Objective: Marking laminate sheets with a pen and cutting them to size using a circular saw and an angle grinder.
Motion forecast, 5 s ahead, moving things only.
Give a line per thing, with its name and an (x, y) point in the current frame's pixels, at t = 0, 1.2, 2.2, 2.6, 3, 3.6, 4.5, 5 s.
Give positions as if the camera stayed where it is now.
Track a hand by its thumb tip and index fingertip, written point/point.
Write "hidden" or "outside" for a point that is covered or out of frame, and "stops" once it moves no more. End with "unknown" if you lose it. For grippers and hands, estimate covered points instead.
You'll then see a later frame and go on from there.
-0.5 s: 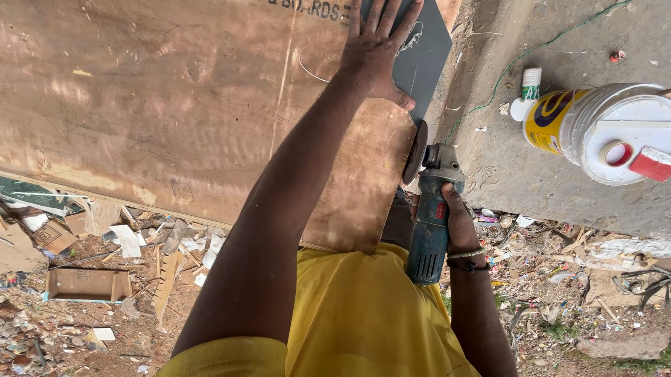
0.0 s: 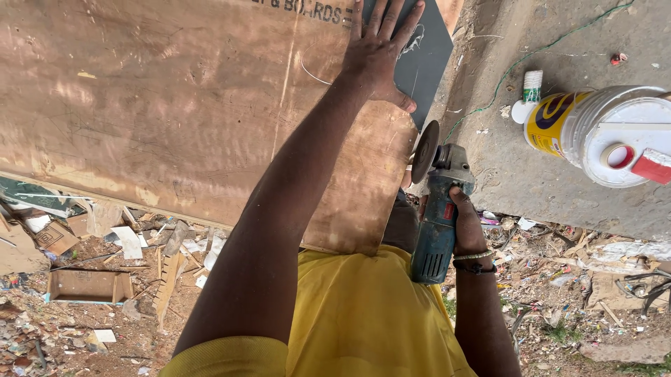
teal angle grinder: (439, 202) (458, 138) (438, 193) (439, 195) (445, 203) (499, 205) (279, 135) (282, 133)
left hand: (406, 113)/(420, 4) (404, 115)/(419, 3) (404, 115)/(418, 2) (405, 116)/(417, 3) (403, 116)/(416, 4) (440, 201)/(423, 172) (303, 183)/(276, 167) (304, 182)/(276, 166)
right hand: (456, 188)/(432, 189) (483, 114)/(450, 122) (450, 173)/(425, 179) (450, 177)/(424, 184) (459, 191)/(433, 194) (521, 203)/(485, 188) (412, 128)/(419, 119) (407, 128)/(420, 123)

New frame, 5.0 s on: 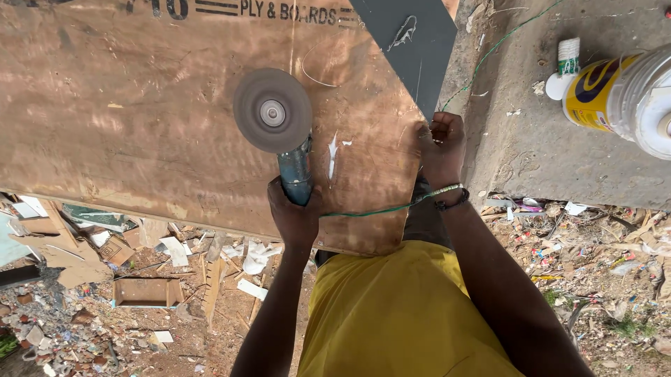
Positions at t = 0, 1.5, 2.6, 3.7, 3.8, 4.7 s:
dark grey pointed laminate strip: (407, 26) (407, 26) (406, 26) (586, 73) (637, 84) outside
left hand: (317, 189)/(289, 177) (321, 200)/(277, 182) (433, 138)/(418, 127) (535, 166)/(526, 155) (546, 172)/(538, 162) (657, 170)/(648, 161)
right hand: (419, 124)/(433, 117) (445, 104)/(442, 102) (433, 101)/(431, 102) (567, 178)/(557, 166) (576, 190)/(570, 175) (649, 206)/(636, 202)

